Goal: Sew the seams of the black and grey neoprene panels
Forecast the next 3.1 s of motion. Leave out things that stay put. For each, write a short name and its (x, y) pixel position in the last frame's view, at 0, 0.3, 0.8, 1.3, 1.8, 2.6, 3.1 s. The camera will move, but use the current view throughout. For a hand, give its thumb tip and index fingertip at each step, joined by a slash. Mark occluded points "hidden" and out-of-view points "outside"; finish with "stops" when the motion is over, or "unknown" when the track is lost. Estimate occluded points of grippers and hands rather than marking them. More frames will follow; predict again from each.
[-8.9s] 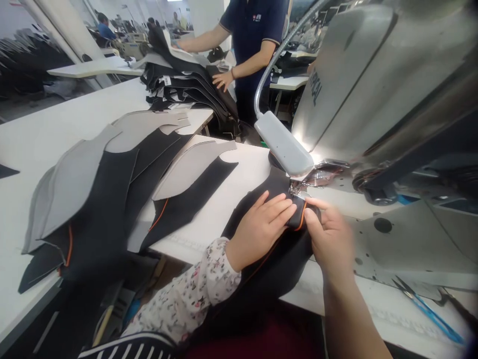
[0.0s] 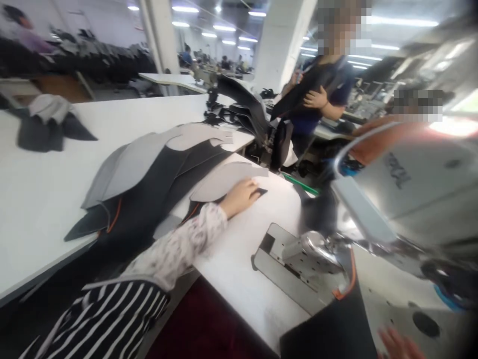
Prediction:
black and grey neoprene panel with orange piping: (220, 189) (234, 190) (224, 245) (259, 314) (290, 300) (310, 303) (311, 303)
left hand: (258, 195)/(260, 188) (234, 169)/(230, 163) (210, 205)/(209, 218) (259, 279)/(278, 255) (292, 265)/(308, 242) (325, 278)/(343, 271) (325, 277)/(342, 271)

